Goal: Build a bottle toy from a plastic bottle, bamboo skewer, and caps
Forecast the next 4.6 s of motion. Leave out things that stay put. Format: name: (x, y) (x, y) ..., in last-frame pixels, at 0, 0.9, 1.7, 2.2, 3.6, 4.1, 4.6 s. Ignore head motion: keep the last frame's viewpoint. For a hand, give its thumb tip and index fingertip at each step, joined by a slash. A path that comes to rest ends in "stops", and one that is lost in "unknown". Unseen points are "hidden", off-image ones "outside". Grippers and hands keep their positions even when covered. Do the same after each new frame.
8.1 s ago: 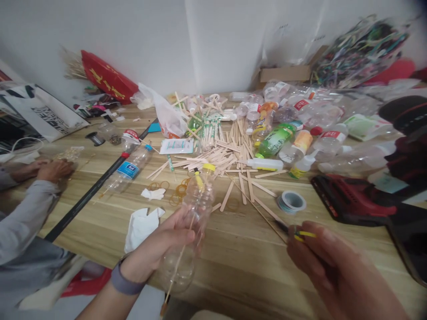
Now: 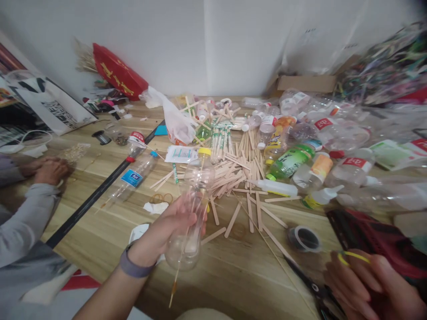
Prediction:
clear bottle toy with yellow cap and skewer: (192, 213) (215, 235) (176, 219) (190, 221) (198, 228) (181, 226) (194, 234)
yellow plastic pull ring: (353, 259) (241, 225) (313, 247) (363, 263) (317, 248) (315, 249) (313, 249)
left hand: (197, 217)/(202, 201) (225, 241)/(236, 217) (183, 220)/(189, 204) (197, 226)/(202, 205) (204, 244)/(209, 214) (189, 231)/(194, 209) (200, 248)/(209, 213)
right hand: (365, 247)/(364, 293) (248, 215)/(248, 237) unknown

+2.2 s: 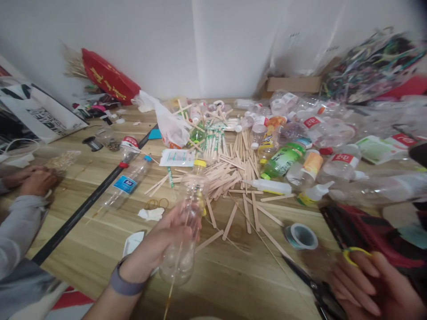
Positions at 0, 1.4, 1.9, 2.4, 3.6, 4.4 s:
clear bottle toy with yellow cap and skewer: (185, 227) (194, 233) (176, 232) (190, 239) (191, 241) (188, 231)
yellow plastic pull ring: (356, 257) (313, 246) (311, 246) (308, 247) hidden (349, 256)
left hand: (193, 231)/(198, 209) (200, 250)/(205, 218) (185, 236)/(190, 213) (196, 254)/(205, 217) (189, 264)/(197, 223) (196, 247)/(201, 214)
right hand: (360, 248)/(365, 282) (328, 234)/(335, 277) unknown

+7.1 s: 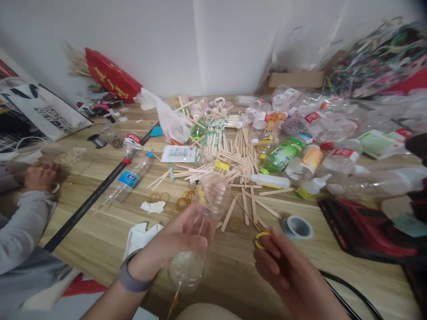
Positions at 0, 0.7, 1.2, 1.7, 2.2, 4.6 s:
clear bottle toy with yellow cap and skewer: (201, 229) (204, 231) (180, 223) (155, 214) (174, 218) (195, 195)
yellow plastic pull ring: (262, 240) (265, 250) (272, 246) hidden hidden hidden
right hand: (267, 223)/(273, 258) (273, 244)/(280, 275) (279, 236)/(283, 267) unknown

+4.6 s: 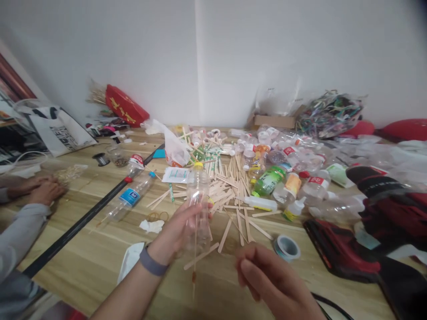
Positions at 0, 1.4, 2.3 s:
clear bottle toy with yellow cap and skewer: (197, 212) (218, 192) (213, 211)
left hand: (206, 206)/(206, 201) (162, 180)/(170, 178) (201, 224)/(206, 201)
right hand: (235, 251)/(231, 266) (225, 204)/(216, 174) (234, 214)/(208, 198)

